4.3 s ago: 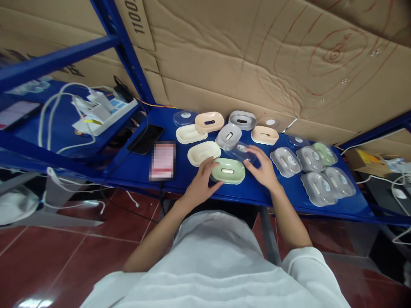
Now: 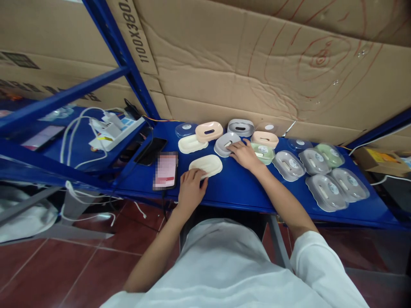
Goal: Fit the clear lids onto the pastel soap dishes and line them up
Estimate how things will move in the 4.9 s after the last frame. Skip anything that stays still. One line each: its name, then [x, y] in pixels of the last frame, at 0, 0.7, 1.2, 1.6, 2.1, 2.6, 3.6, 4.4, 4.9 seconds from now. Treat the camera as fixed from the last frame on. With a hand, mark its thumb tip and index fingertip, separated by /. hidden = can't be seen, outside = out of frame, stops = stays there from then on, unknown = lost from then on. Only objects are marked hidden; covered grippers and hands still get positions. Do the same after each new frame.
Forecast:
gray slotted soap dish tray: [227, 144] [230, 185] [225, 182] [224, 182] [225, 182] [224, 182] [233, 177] stops
clear lid with sticker: [268, 127] [268, 127] [268, 128] [269, 129] hidden hidden hidden [264, 141] [232, 175]
cream soap dish base: [205, 166] [196, 165] stops
left hand: [206, 178]/[207, 174] [226, 202]/[229, 194] [218, 198]/[224, 192] [217, 197]/[223, 191] [217, 197]/[224, 190] [217, 196]/[223, 189] [227, 191]/[233, 185] [224, 189]/[228, 184] [226, 189]/[223, 171]
right hand: [231, 153]/[227, 149] [234, 198]/[229, 193] unknown

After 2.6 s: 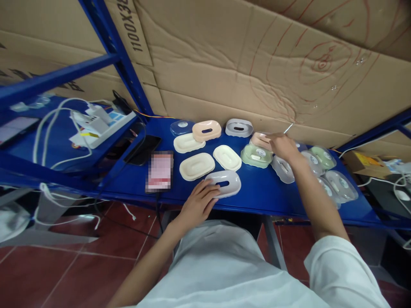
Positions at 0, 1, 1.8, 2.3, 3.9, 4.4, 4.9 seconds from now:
gray slotted soap dish tray: [223, 184] [232, 179] [231, 178] [230, 180] stops
clear lid with sticker: hidden hidden [264, 142] [232, 178] [231, 182] [234, 180] [233, 180]
clear lid with sticker: [299, 145] [299, 145] [299, 145] [299, 145] [299, 145] [281, 142] [270, 140]
left hand: [215, 199]/[222, 192] [225, 193]/[231, 187] [222, 191]/[226, 185] [224, 191]/[222, 172] [225, 195]/[226, 175] stops
right hand: [265, 141]/[261, 140] [241, 192]/[234, 182] [264, 149]/[263, 139] [238, 193]/[234, 180] [239, 195]/[231, 181] unknown

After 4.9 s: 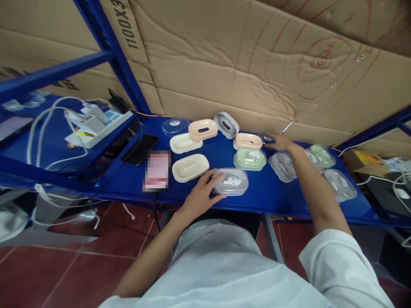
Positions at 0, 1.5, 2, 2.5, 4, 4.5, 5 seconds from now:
gray slotted soap dish tray: [230, 182] [251, 167] [286, 143] stops
clear lid with sticker: [231, 180] [252, 164] [286, 140] [289, 141] stops
peach slotted soap dish tray: [248, 141] [248, 141] [248, 141] [234, 158] hidden [238, 151] [238, 151]
cream soap dish base: hidden hidden hidden [227, 169] [227, 182] [231, 194] hidden
gray slotted soap dish tray: [226, 125] [226, 125] [226, 125] [226, 125] [220, 142] [228, 185] [228, 180]
clear lid with sticker: [268, 139] [259, 139] [259, 139] [259, 139] [259, 139] [259, 139] [247, 135]
left hand: [223, 195]/[224, 174] [224, 194]/[221, 169] [222, 191]/[225, 180] [222, 191]/[225, 175] [219, 190]/[220, 173] [221, 192]/[226, 188] [218, 194]/[226, 190]
right hand: [264, 142]/[264, 134] [256, 178]/[254, 158] [291, 142]/[288, 135] [229, 163]/[225, 159] [233, 160]/[227, 148] [245, 185]/[235, 179] [248, 145]/[247, 133]

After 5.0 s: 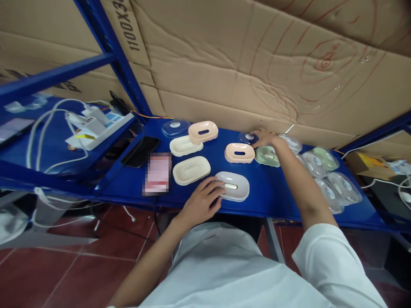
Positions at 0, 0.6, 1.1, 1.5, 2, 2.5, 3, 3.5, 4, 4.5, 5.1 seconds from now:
gray slotted soap dish tray: [231, 186] [232, 186] [232, 188] [233, 187] [256, 137] [253, 139] [255, 140] [256, 141] [257, 141] stops
clear lid with sticker: [249, 138] [236, 165] [232, 185] [233, 183] [256, 134] [253, 136] [255, 137] [256, 138] [257, 138] stops
cream soap dish base: [191, 170] [191, 170] [191, 170] [191, 170] [191, 170] [192, 169] [192, 169] [193, 168] [193, 169] [193, 168] [219, 177]
left hand: [220, 198]/[228, 194] [221, 197]/[223, 176] [221, 196]/[223, 181] [222, 196]/[225, 181] [217, 190]/[220, 181] [206, 183]/[206, 175] [206, 183]/[207, 177] [206, 183]/[207, 178] [207, 183]/[208, 179] [207, 183]/[208, 179] [211, 191]/[227, 183]
right hand: [250, 148]/[249, 135] [244, 177]/[242, 160] [237, 202]/[237, 186] [240, 203]/[236, 189] [258, 140]/[256, 128] [256, 142]/[251, 132] [255, 144]/[257, 132] [259, 143]/[261, 135] [258, 143]/[261, 136] [260, 141]/[264, 138] [241, 167]/[235, 162]

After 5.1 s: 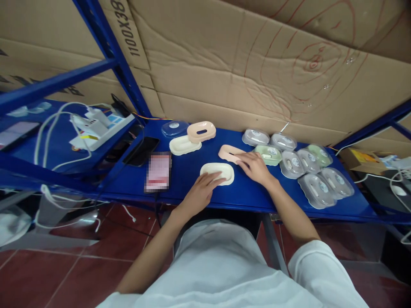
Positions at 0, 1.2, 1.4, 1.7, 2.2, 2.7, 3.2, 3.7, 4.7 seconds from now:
peach slotted soap dish tray: [232, 155] [219, 174] [219, 174] [219, 174] [220, 174] [220, 177] [220, 178] [238, 179] [236, 147]
cream soap dish base: [217, 174] [218, 185] [219, 185] [219, 186] [219, 186] hidden hidden hidden hidden
peach slotted soap dish tray: [202, 132] [219, 145] [219, 146] [219, 146] [219, 146] [219, 146] [219, 146] [219, 146] [253, 174]
clear lid with sticker: hidden [201, 131] [201, 129] [198, 130] [211, 130] [221, 174] [221, 175] [240, 176] [237, 144]
cream soap dish base: [185, 145] [185, 145] [185, 145] [185, 145] [185, 145] [185, 145] [185, 145] [199, 158] [232, 185]
left hand: [209, 186]/[225, 179] [211, 184]/[216, 178] [211, 185]/[215, 178] [210, 186]/[214, 179] [211, 185]/[211, 169] [212, 186]/[212, 169] [212, 187]/[211, 173] [217, 176]/[216, 159] [223, 191]/[226, 171]
right hand: [238, 163]/[232, 159] [213, 145]/[214, 136] [210, 131]/[208, 125] [200, 139]/[201, 125] [218, 139]/[215, 128] [230, 188]/[223, 173] [230, 191]/[222, 177] [240, 192]/[240, 178] [253, 187]/[249, 178]

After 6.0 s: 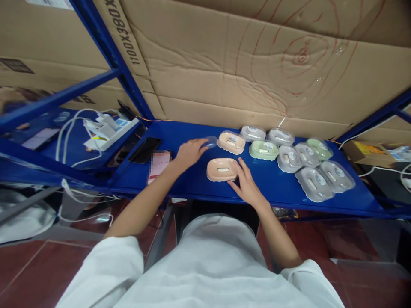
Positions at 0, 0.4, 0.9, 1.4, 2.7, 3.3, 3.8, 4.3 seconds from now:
clear lid with sticker: [206, 144] [222, 166] stops
smartphone with pink screen: [159, 165] [159, 165] [159, 165] [159, 165] [160, 166] [160, 167] [171, 165] [191, 159]
left hand: [207, 147]/[208, 141] [221, 178]/[227, 168] [220, 179]/[228, 169] [222, 181]/[227, 168] [168, 168]/[157, 157] [162, 169]/[157, 165] [178, 175]/[163, 157] [195, 166]/[185, 149]
right hand: [230, 180]/[233, 160] [230, 181]/[228, 164] [231, 181]/[229, 166] [231, 183]/[228, 169] [229, 182]/[227, 165] unknown

